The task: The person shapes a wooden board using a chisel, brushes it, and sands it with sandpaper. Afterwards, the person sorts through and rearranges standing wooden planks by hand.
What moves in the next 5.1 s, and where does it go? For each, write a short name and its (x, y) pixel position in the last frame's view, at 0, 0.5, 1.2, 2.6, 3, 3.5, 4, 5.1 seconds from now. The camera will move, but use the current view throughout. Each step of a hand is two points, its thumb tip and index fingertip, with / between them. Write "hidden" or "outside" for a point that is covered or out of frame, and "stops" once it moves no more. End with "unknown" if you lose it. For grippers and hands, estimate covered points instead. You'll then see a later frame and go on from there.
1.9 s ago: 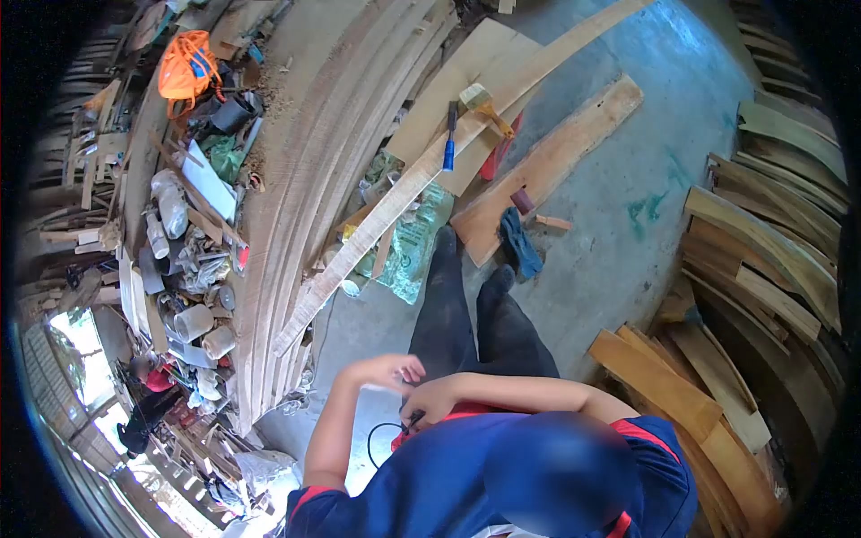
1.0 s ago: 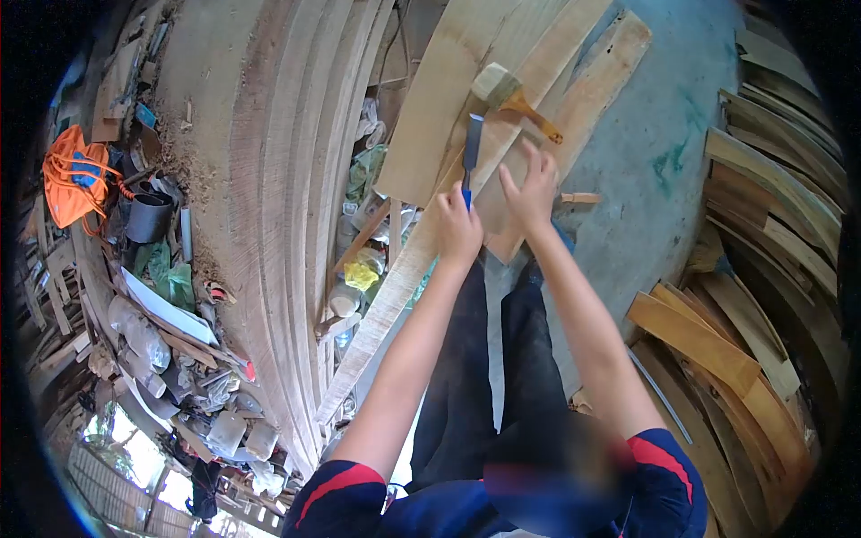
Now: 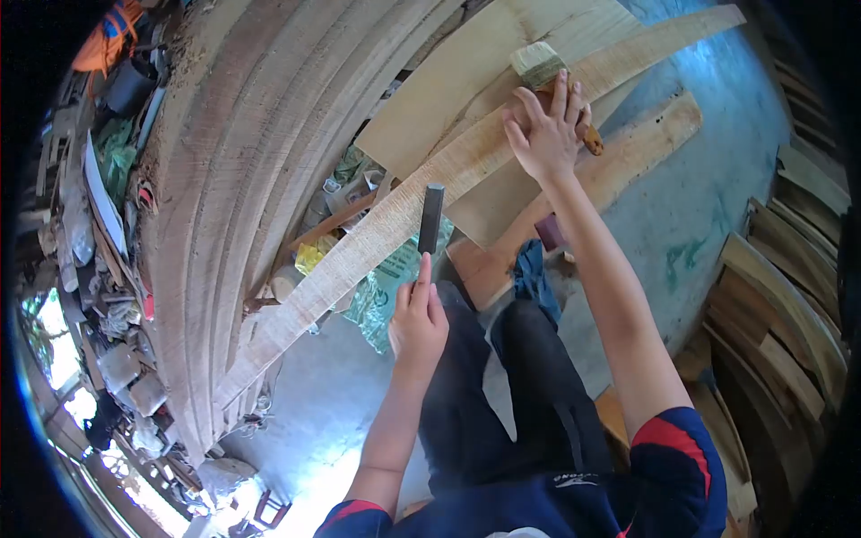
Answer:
blue-handled chisel: (428, 239) (425, 248) (463, 252) (481, 249) (473, 242) (474, 240) (474, 228) (477, 218)
long narrow wooden board: (451, 172) (412, 204) (418, 201) stops
left hand: (433, 290)/(426, 255) (430, 288)/(425, 254) (510, 308)/(491, 297) (534, 326)/(514, 297) (528, 314)/(506, 287) (531, 314)/(509, 284) (533, 301)/(509, 276) (538, 295)/(510, 267)
right hand: (504, 117)/(519, 90) (488, 124)/(519, 87) (439, 146)/(431, 118) (449, 123)/(461, 120) (448, 122)/(463, 119) (452, 121)/(465, 120) stops

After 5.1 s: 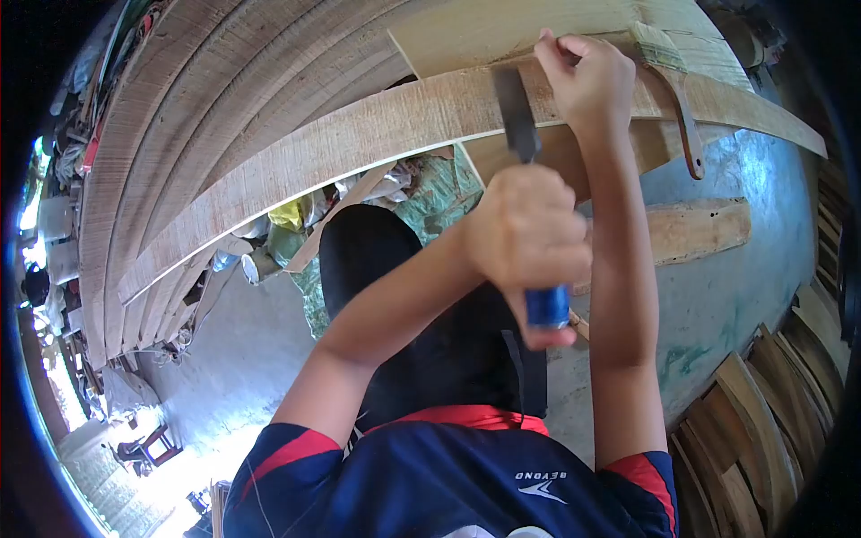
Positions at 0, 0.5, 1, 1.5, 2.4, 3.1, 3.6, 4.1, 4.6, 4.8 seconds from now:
blue-handled chisel: (526, 164) (523, 213) (510, 232) (501, 230) (497, 220) (500, 222) (502, 220) (513, 210) (497, 154) (489, 224)
left hand: (575, 335)/(549, 268) (565, 382)/(546, 318) (545, 394)/(528, 335) (540, 366)/(523, 328) (543, 379)/(522, 318) (541, 374)/(528, 317) (536, 377)/(517, 319) (553, 358)/(534, 307) (545, 310)/(529, 260) (533, 370)/(513, 324)
right hand: (541, 39)/(553, 58) (543, 36)/(554, 55) (519, 37)/(537, 44) (511, 38)/(524, 53) (512, 35)/(536, 56) (519, 33)/(539, 52) (517, 33)/(533, 49) stops

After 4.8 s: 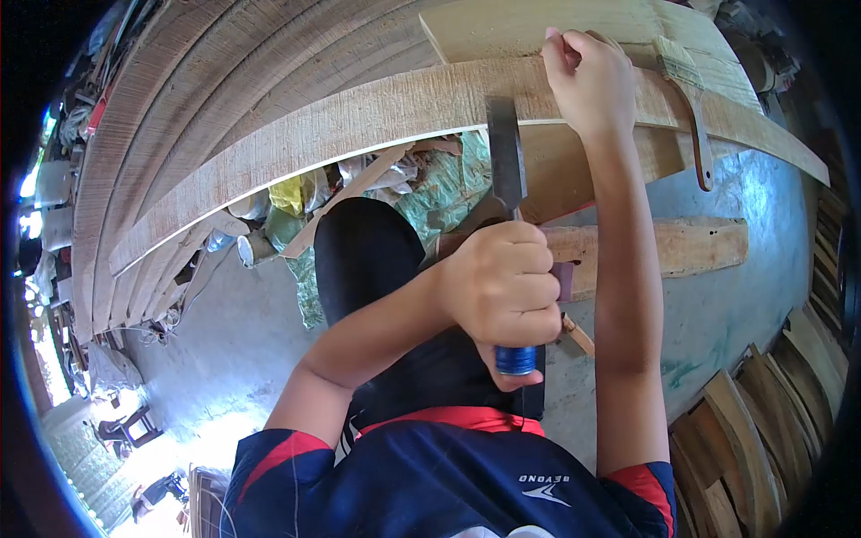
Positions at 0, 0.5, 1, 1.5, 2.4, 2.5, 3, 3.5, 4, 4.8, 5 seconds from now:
blue-handled chisel: (511, 213) (506, 186) (515, 211) (517, 160) (528, 167) (528, 207) (532, 190) (507, 230) (503, 168) (285, 326) (285, 229)
long narrow wooden board: (467, 93) (456, 100) (463, 96) (464, 95) (467, 95) (470, 92) (479, 90) (466, 93) (454, 100) (461, 96) (437, 97)
left hand: (546, 364)/(529, 315) (556, 337)/(534, 283) (567, 354)/(539, 309) (575, 324)/(548, 265) (578, 334)/(556, 277) (569, 357)/(550, 303) (575, 348)/(556, 290) (546, 376)/(528, 323) (559, 325)/(534, 274) (337, 278)/(294, 303) (314, 207)/(293, 174)
right hand: (546, 33)/(560, 54) (539, 41)/(559, 55) (541, 41)/(560, 55) (540, 41)/(559, 55) (545, 39)/(564, 55) (548, 43)/(562, 59) (549, 45)/(561, 56) (548, 40)/(563, 52) (545, 43)/(557, 54) (679, 107)/(717, 113) (679, 131)/(700, 131)

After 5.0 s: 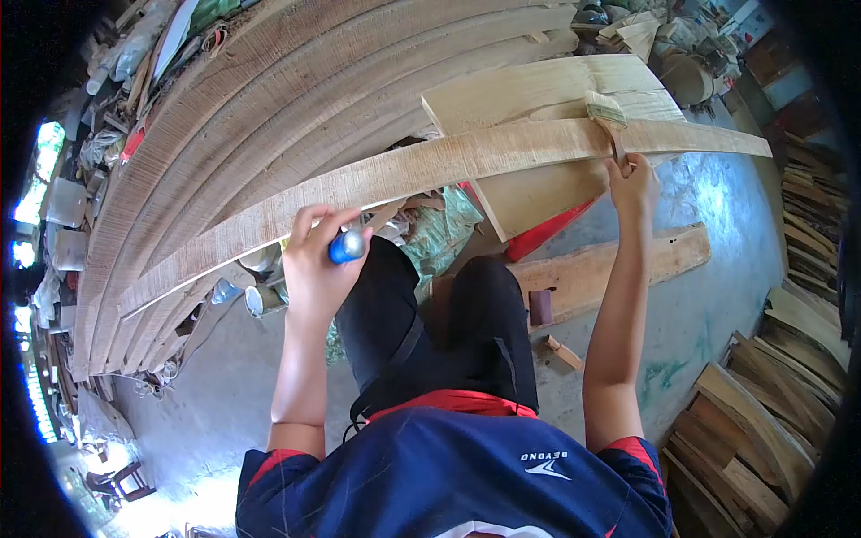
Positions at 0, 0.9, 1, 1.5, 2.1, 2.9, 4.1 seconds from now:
blue-handled chisel: (344, 247) (386, 251) (388, 253) (348, 297) (351, 299) (349, 300) (359, 302)
long narrow wooden board: (451, 159) (456, 202) (458, 204) (470, 224) (471, 232) (467, 234) (446, 246)
wooden-handled paintbrush: (611, 126) (598, 66) (601, 68) (635, 87) (402, 98) (547, 86) (436, 63)
left hand: (364, 234)/(354, 208) (390, 271)/(389, 209) (390, 279)/(390, 212) (371, 312)/(372, 246) (367, 315)/(369, 249) (371, 316)/(373, 252) (375, 317)/(372, 259)
right hand: (610, 158)/(628, 154) (587, 58)/(592, 59) (592, 57)/(598, 58) (639, 57)/(647, 63) (399, 61)/(412, 80) (549, 38)/(568, 49) (493, 9)/(494, 12)

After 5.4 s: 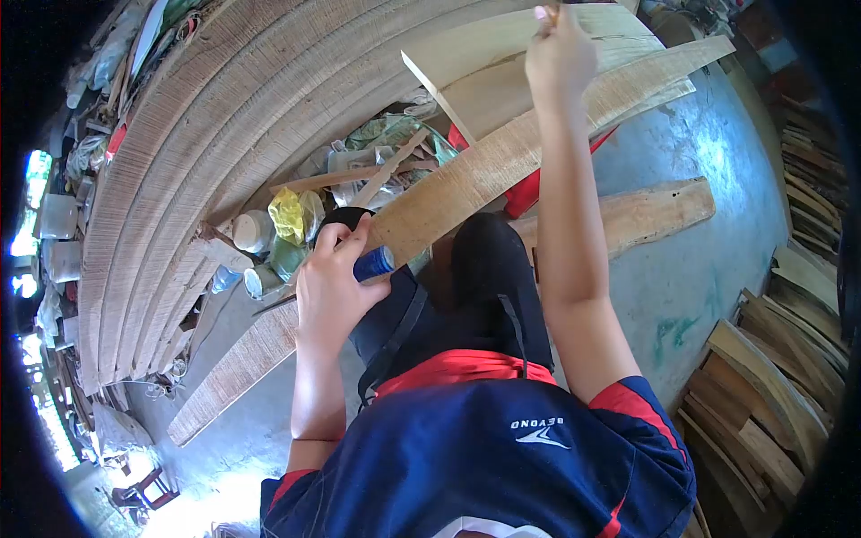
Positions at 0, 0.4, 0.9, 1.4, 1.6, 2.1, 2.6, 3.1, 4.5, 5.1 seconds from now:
blue-handled chisel: (357, 272) (359, 253) (367, 174) (364, 183) (365, 188) (362, 192) (367, 194) (363, 202) (355, 215) (356, 217)
long narrow wooden board: (457, 190) (463, 176) (462, 130) (459, 137) (458, 137) (460, 138) (473, 130) (459, 138) (450, 146) (448, 145)
wooden-handled paintbrush: (549, 22) (534, 7) (640, 102) (503, 71) (569, 48) (552, 48) (541, 45) stops
dark red sandpaper: (546, 264) (546, 264) (546, 264) (546, 264) (546, 264) (546, 264) (546, 257) (543, 256) (487, 134) (485, 135)
left hand: (380, 278)/(369, 220) (390, 263)/(371, 207) (411, 200)/(389, 139) (409, 203)/(378, 151) (411, 208)/(381, 156) (410, 207)/(380, 155) (409, 208)/(382, 156) (407, 210)/(380, 158) (393, 225)/(371, 168) (399, 224)/(371, 170)
right hand: (528, 11)/(539, 15) (600, 9)/(585, 4) (701, 133)/(690, 118) (556, 29)/(542, 28) (574, 30)/(571, 22) (570, 76)/(538, 56) (537, 255)/(556, 250) (544, 261)/(553, 262) (482, 152)/(472, 146) (487, 152)/(478, 144)

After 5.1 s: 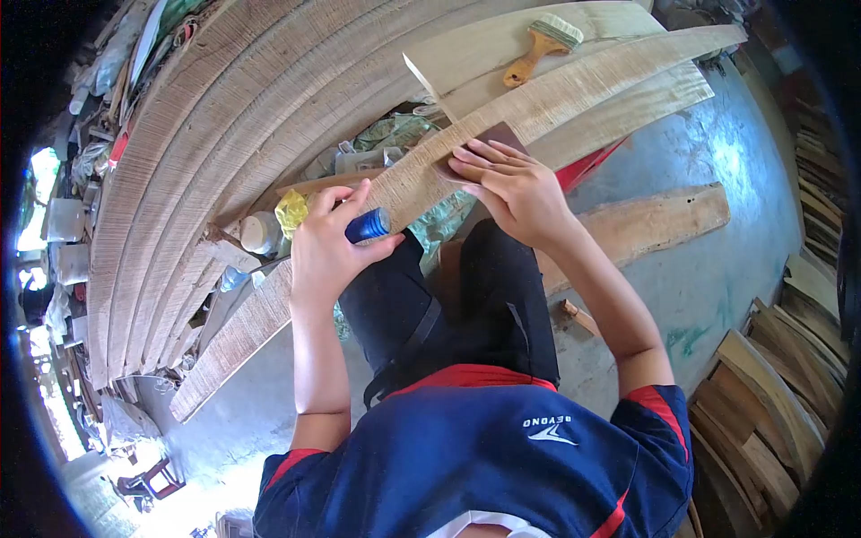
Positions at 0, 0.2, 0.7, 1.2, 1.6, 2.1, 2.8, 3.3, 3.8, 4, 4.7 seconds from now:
blue-handled chisel: (352, 231) (353, 231) (354, 232) (354, 236) (355, 237) (355, 230) (353, 222) (356, 223) (356, 225) (357, 226) (342, 216)
long narrow wooden board: (448, 156) (452, 156) (453, 150) (453, 152) (453, 148) (452, 157) (463, 147) (463, 148) (464, 149) (459, 147) (461, 139)
dark red sandpaper: (482, 152) (573, 89) (477, 148) (478, 151) (463, 148) (503, 116) (608, 65) (599, 58) (609, 72) (476, 157) hidden
right hand: (489, 164)/(481, 154) (532, 115)/(528, 112) (487, 169)/(480, 163) (480, 171)/(473, 158) (469, 163)/(463, 156) (505, 131)/(496, 125) (579, 71)/(579, 75) (570, 64)/(567, 65) (584, 81)/(583, 74) (482, 173)/(475, 159) (587, 229)/(591, 216)

